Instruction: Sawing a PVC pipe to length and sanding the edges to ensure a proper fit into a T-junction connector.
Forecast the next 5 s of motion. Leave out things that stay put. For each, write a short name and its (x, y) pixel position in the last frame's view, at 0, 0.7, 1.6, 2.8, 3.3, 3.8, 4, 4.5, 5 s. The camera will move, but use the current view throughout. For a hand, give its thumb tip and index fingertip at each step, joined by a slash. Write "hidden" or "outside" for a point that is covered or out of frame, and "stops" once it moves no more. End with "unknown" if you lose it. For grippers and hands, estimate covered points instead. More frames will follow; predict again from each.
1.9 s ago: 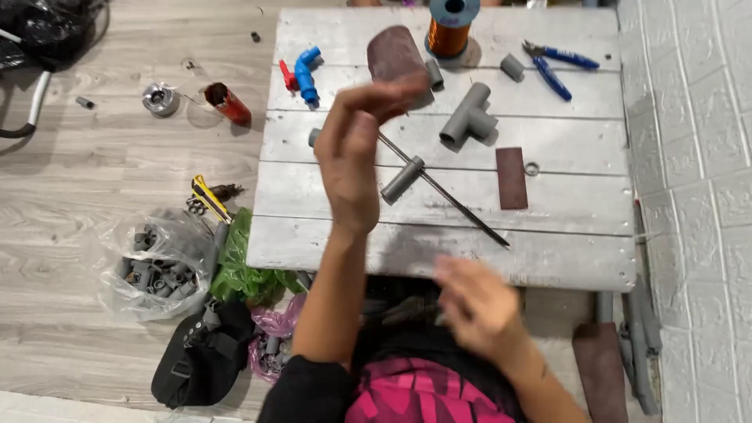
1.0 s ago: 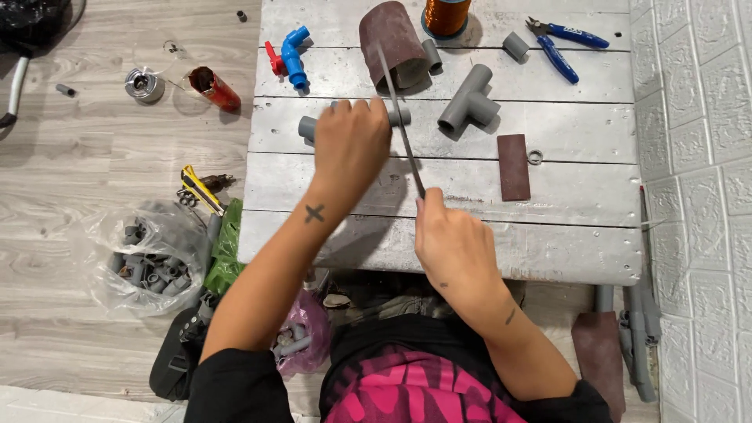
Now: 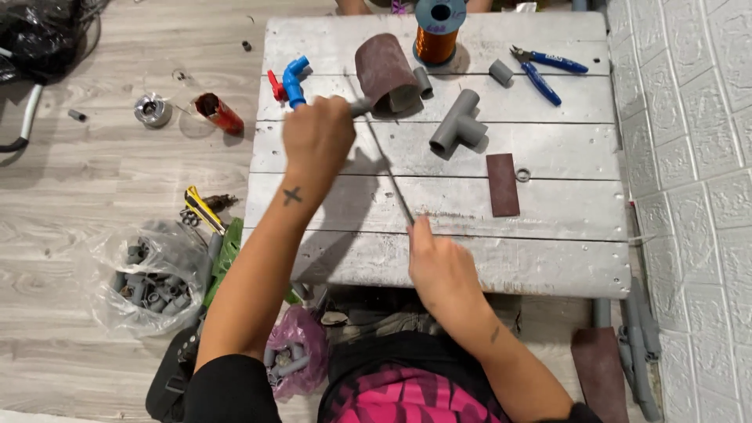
short gray PVC pipe: (353, 109) (372, 126) (381, 153) (423, 133) (427, 142) (425, 165) (421, 164) (418, 149) (391, 124)
hacksaw blade with black grip: (387, 162) (406, 173) (414, 180) (523, 77) (539, 84) (523, 84) (520, 89) (554, 95) (484, 81)
small gray PVC pipe offcut: hidden hidden hidden (461, 130) (464, 135) (444, 156) (445, 155) (455, 140) (429, 136)
left hand: (332, 115)/(332, 122) (350, 130)/(350, 136) (375, 148)/(364, 167) (426, 129)/(414, 137) (444, 152)/(421, 165) (419, 168)/(409, 176) (407, 153)/(410, 171) (414, 136)/(416, 152) (387, 118)/(402, 123)
right hand: (409, 233)/(420, 226) (417, 222)/(428, 223) (423, 225)/(431, 218) (453, 131)/(492, 134) (454, 126)/(492, 154) (445, 142)/(480, 156) (446, 149)/(482, 158) (445, 120)/(478, 160) (427, 128)/(462, 145)

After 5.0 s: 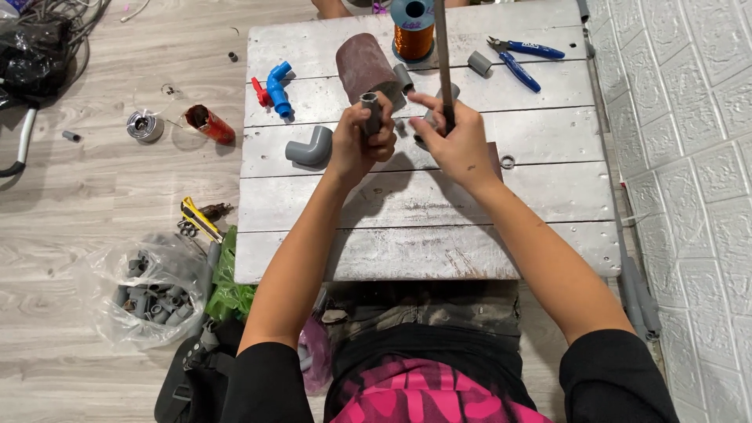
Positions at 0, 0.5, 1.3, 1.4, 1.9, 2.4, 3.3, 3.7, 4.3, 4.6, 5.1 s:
short gray PVC pipe: (370, 114) (376, 103) (393, 106) (396, 103) (389, 131) (398, 136) (398, 136) (398, 136) (407, 133) (389, 85) (387, 97)
hacksaw blade with black grip: (443, 56) (506, 77) (531, 149) stops
flat maroon sandpaper strip: (493, 159) (493, 159) (488, 169) (488, 178) (484, 167) (461, 124) (484, 191) (484, 191) (465, 186) (460, 163) (422, 95)
left hand: (369, 111)/(384, 116) (374, 113)/(383, 98) (401, 117)/(399, 96) (401, 115)/(405, 93) (391, 140)/(395, 115) (395, 160)/(396, 109) (488, 202)/(415, 77) (392, 171)/(394, 153) (408, 147)/(402, 130) (394, 95)/(397, 82) (395, 103)/(395, 85)
right hand: (408, 118)/(442, 133) (530, 117)/(535, 102) (480, 177)/(488, 139) (479, 185)/(488, 148) (491, 161)/(487, 151) (464, 128)/(466, 120) (499, 180)/(442, 125) (555, 144)/(565, 125) (475, 205)/(480, 188) (475, 177)/(471, 145) (431, 122)/(411, 78)

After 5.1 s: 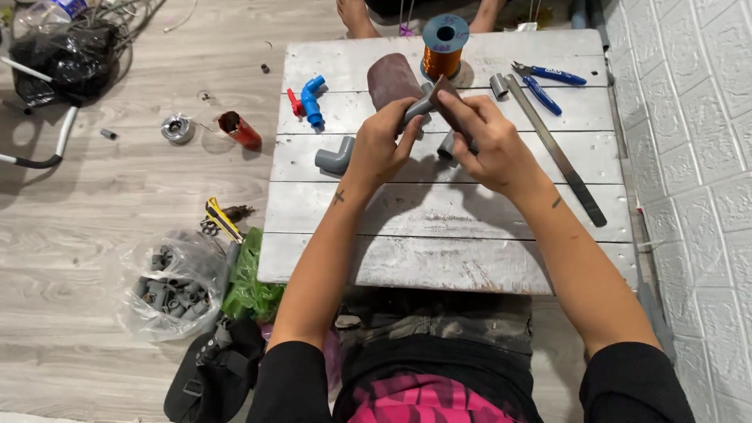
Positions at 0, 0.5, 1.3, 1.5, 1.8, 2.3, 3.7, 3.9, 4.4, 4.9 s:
short gray PVC pipe: (416, 110) (411, 110) (413, 117) (416, 108) (418, 113) (425, 120) (415, 120) (424, 119) (417, 119) (417, 126)
flat maroon sandpaper strip: (451, 108) (441, 111) (443, 109) (474, 89) (480, 84) (464, 106) (457, 115) (485, 84) (463, 103) (452, 109)
left hand: (421, 118)/(421, 101) (421, 121)/(419, 100) (423, 121)/(426, 100) (417, 121)/(417, 97) (415, 123)/(420, 99) (415, 123)/(428, 102) (423, 123)/(432, 116) (421, 126)/(432, 126) (421, 124)/(429, 124) (423, 130)/(429, 131)
right hand: (454, 137)/(438, 94) (449, 139)/(428, 106) (445, 139)/(428, 99) (473, 119)/(461, 74) (479, 115)/(469, 71) (472, 129)/(445, 91) (455, 146)/(437, 109) (480, 121)/(464, 78) (461, 135)/(439, 102) (457, 138)/(435, 101)

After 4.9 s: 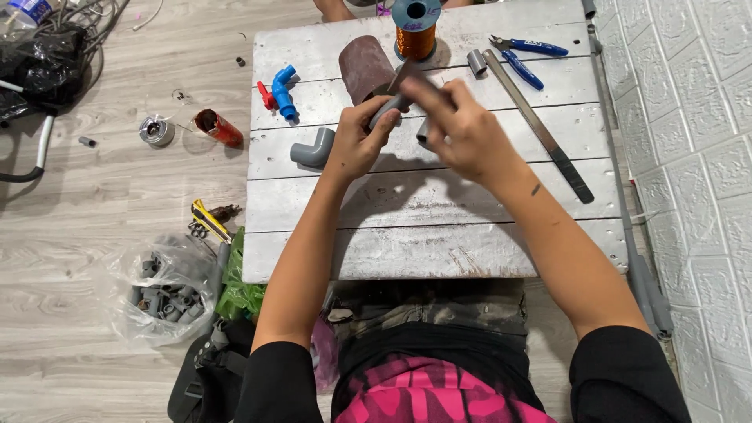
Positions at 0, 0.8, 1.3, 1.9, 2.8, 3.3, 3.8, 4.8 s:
short gray PVC pipe: (389, 110) (391, 106) (394, 107) (398, 110) (253, 221) (255, 217) (414, 100) (417, 100)
flat maroon sandpaper strip: (423, 90) (418, 99) (418, 102) (423, 102) (675, 166) (654, 160) (459, 84) (443, 111)
left hand: (399, 113)/(405, 114) (395, 110)/(405, 98) (399, 108)/(408, 100) (415, 114)/(415, 92) (260, 231)/(242, 198) (262, 228)/(251, 199) (421, 106)/(428, 81) (422, 103)/(426, 85)
right hand: (437, 119)/(409, 82) (431, 124)/(409, 76) (429, 120)/(410, 74) (427, 131)/(419, 77) (663, 198)/(694, 139) (644, 188)/(679, 134) (445, 136)/(449, 75) (428, 107)/(430, 78)

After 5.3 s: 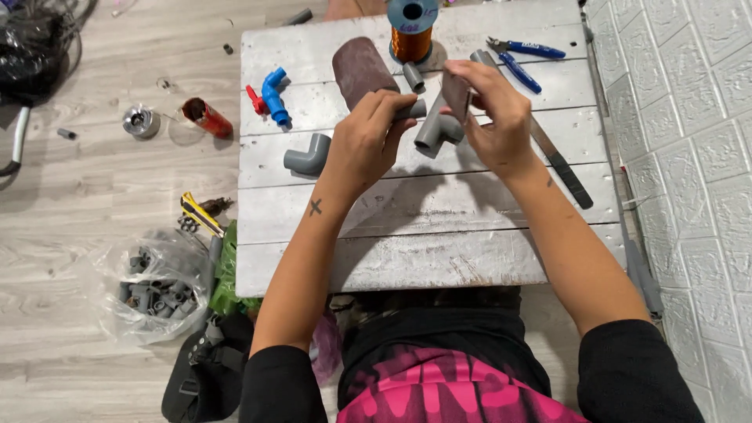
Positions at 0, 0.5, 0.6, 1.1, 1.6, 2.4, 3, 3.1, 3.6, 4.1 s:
short gray PVC pipe: (405, 112) (413, 115) (411, 114) (399, 110) (407, 107) (429, 163) (403, 121) (403, 122) (399, 121) (404, 114)
flat maroon sandpaper strip: (455, 94) (438, 115) (437, 120) (456, 107) (439, 82) (483, 94) (445, 130) stops
left hand: (410, 118)/(412, 98) (417, 124)/(419, 101) (416, 122)/(418, 100) (409, 117)/(406, 96) (404, 112)/(420, 102) (421, 171)/(448, 151) (402, 113)/(417, 110) (401, 113)/(416, 111) (412, 127)/(416, 115) (419, 122)/(422, 100)
right hand: (440, 101)/(450, 64) (430, 121)/(427, 89) (425, 125)/(427, 93) (434, 118)/(448, 87) (436, 116)/(453, 60) (488, 106)/(471, 62) (435, 121)/(427, 119) (435, 121)/(426, 119) (430, 128)/(422, 126) (435, 125)/(434, 132)

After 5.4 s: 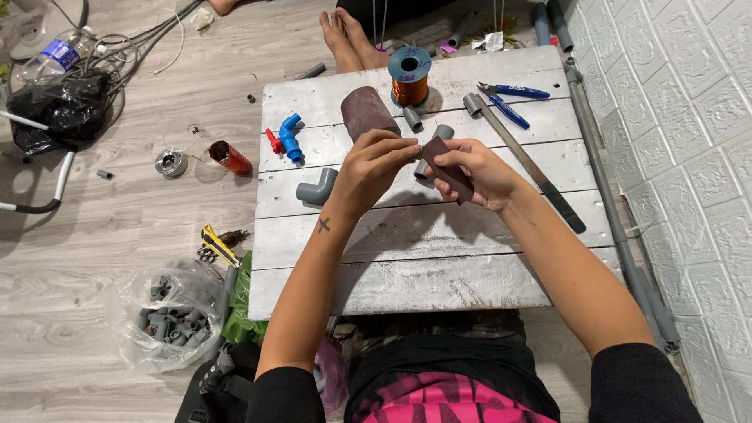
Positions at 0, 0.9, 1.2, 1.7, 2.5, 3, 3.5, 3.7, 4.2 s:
short gray PVC pipe: (405, 153) (395, 149) (397, 149) (398, 144) (386, 144) stops
flat maroon sandpaper strip: (448, 168) (425, 139) (421, 143) (426, 146) (436, 133) (409, 137) stops
left hand: (412, 150)/(420, 146) (405, 152)/(406, 137) (406, 153)/(408, 137) (406, 147)/(406, 132) (401, 147)/(396, 129) (401, 145)/(398, 131) (406, 150)/(404, 136) (403, 146)/(400, 131) (403, 149)/(405, 134)
right hand: (441, 159)/(430, 157) (419, 158)/(420, 114) (416, 159)/(413, 120) (421, 158)/(423, 122) (439, 138)/(450, 137) (420, 157)/(421, 155) (415, 157)/(411, 123) stops

